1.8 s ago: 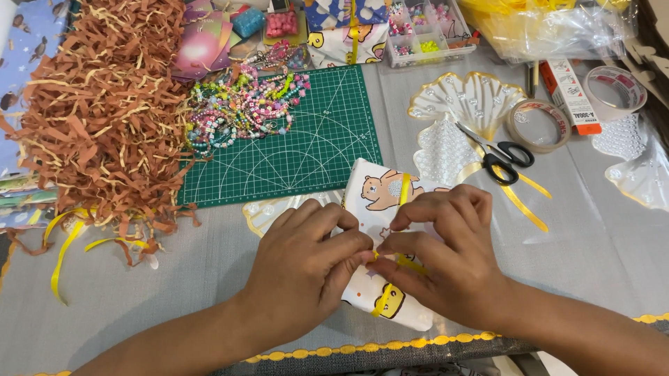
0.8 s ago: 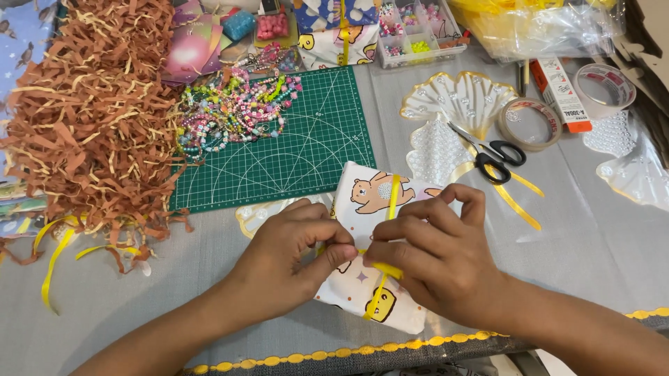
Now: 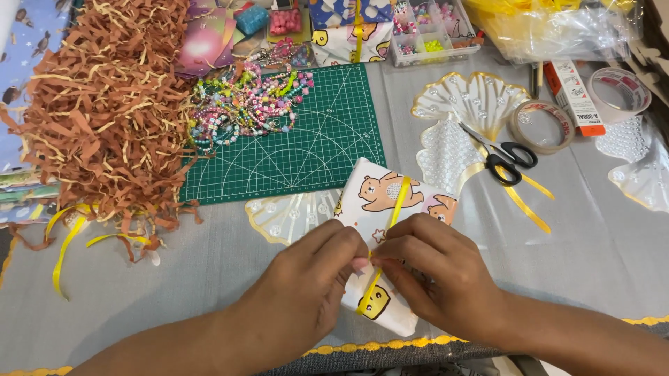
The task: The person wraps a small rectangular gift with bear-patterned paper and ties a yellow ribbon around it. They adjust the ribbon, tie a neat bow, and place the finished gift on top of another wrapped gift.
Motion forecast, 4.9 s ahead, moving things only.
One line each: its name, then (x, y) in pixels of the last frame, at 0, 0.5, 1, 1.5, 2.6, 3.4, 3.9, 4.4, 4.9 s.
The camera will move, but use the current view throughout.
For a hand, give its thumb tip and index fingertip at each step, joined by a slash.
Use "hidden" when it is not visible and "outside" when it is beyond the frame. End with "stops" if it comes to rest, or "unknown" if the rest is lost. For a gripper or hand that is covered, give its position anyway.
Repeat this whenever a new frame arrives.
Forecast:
yellow gift ribbon: (373, 257) (377, 254) (381, 252) (374, 252) (378, 253) (374, 245) (375, 242) (369, 246) (365, 246)
left hand: (356, 258)/(356, 272) (361, 278)/(359, 276) (392, 292)/(365, 264) (354, 260)/(347, 262) (362, 256)/(384, 247) (355, 242)/(364, 234) (348, 232)/(341, 234) (353, 228)/(343, 232) (362, 239)/(349, 234)
right hand: (383, 257)/(381, 257) (395, 258)/(390, 256) (389, 254)/(389, 254) (388, 255)/(393, 255) (388, 259)/(396, 260) (404, 244)/(402, 246) (400, 247)/(402, 247) (380, 259)/(394, 259) (372, 251)/(382, 241)

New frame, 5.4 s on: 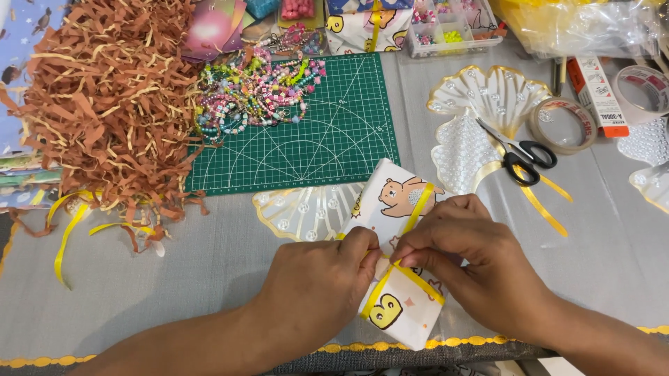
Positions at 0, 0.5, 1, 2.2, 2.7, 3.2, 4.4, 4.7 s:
gift in white bear-patterned paper: (398, 252) (407, 247) (424, 247) (423, 242) (425, 246) (426, 246) stops
yellow gift ribbon: (394, 262) (395, 248) (438, 255) (438, 254) (437, 254) (439, 259) (449, 258) (448, 257)
left hand: (378, 254)/(362, 253) (377, 251)/(364, 251) (416, 257)/(412, 261) (432, 237)/(414, 242) (413, 245)/(408, 247) (432, 263)/(430, 262) (453, 252)/(440, 244) (451, 254)/(434, 224)
right hand: (406, 254)/(396, 256) (418, 216)/(418, 227) (474, 252)/(468, 252) (472, 265)/(454, 282) (451, 255)/(450, 262) (446, 251)/(449, 250) (452, 260)/(443, 259) (448, 276)/(445, 258)

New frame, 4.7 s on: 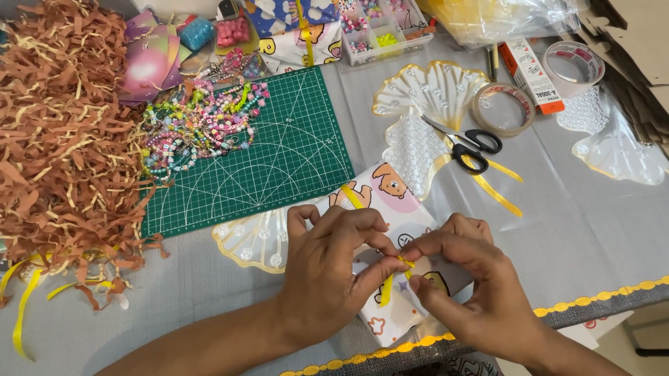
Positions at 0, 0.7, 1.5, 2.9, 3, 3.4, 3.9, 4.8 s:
left hand: (406, 259)/(383, 233) (382, 259)/(379, 272) (390, 265)/(379, 267) (391, 263)/(379, 265) (391, 263)/(379, 265) (389, 262)/(378, 265) (387, 262)/(379, 271) (388, 264)/(382, 262)
right hand: (409, 280)/(404, 263) (409, 266)/(407, 267) (404, 267)/(419, 267) (411, 259)/(419, 277) (412, 259)/(418, 279) (414, 269)/(437, 264) (417, 262)/(443, 253) (404, 266)/(432, 265)

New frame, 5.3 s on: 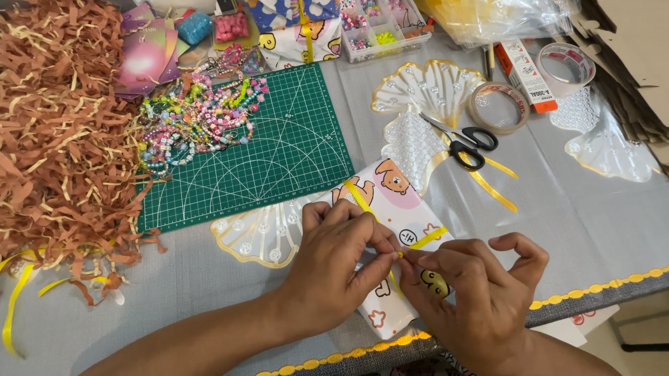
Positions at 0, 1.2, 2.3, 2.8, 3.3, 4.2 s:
gift in white bear-patterned paper: (386, 249) (386, 247) (385, 248) (386, 247) (386, 247) (383, 235)
left hand: (393, 255)/(384, 254) (388, 251)/(380, 252) (391, 249)/(381, 253) (381, 241)/(376, 249) (386, 244)/(382, 242) (376, 217)/(363, 202)
right hand: (407, 250)/(432, 268) (420, 250)/(437, 261) (426, 251)/(441, 264) (432, 260)/(450, 269) (415, 271)/(433, 255) (421, 251)/(425, 249)

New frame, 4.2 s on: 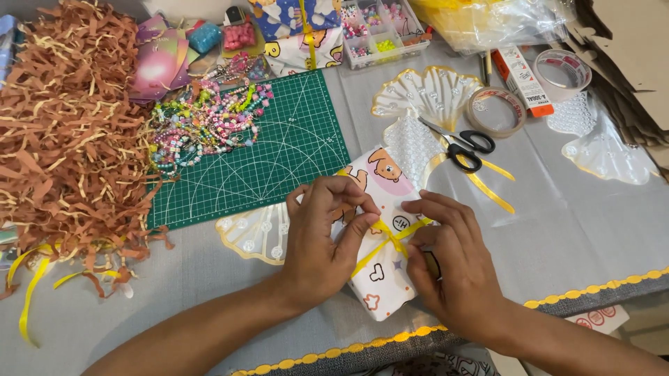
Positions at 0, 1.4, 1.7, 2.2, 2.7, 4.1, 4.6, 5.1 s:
gift in white bear-patterned paper: (378, 232) (339, 187) stops
yellow gift ribbon: (393, 238) (352, 181) stops
left hand: (372, 215)/(359, 200) (321, 194)/(315, 196) (336, 199)/(318, 184) (330, 155)/(325, 159) (308, 179)/(311, 150) (333, 179)/(331, 178) (331, 180)/(327, 180) (300, 175)/(292, 121)
right hand: (414, 247)/(418, 245) (368, 189)/(368, 176) (367, 183)/(367, 177) (366, 182)/(368, 176) (369, 183)/(371, 177) (377, 185)/(374, 183) (376, 187)/(373, 181) (408, 252)/(386, 117)

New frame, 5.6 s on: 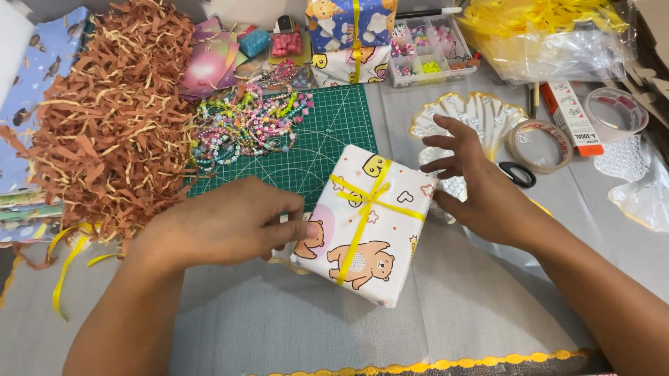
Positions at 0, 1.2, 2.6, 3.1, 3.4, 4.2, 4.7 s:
gift in white bear-patterned paper: (364, 223) (364, 193) (380, 194) (373, 221) (374, 231) (392, 154) (390, 130)
yellow gift ribbon: (369, 200) (361, 191) (386, 198) (371, 217) (363, 213) (395, 139) (391, 114)
left hand: (311, 224)/(280, 235) (311, 164)/(295, 134) (369, 191)/(338, 143) (353, 184)/(342, 142) (361, 184)/(346, 166) (369, 186)/(364, 170) (388, 226)/(309, 137)
right hand: (437, 198)/(436, 125) (400, 208)/(383, 178) (419, 187)/(397, 164) (408, 205)/(390, 185) (400, 212)/(384, 192) (419, 162)/(398, 150) (409, 176)/(400, 152)

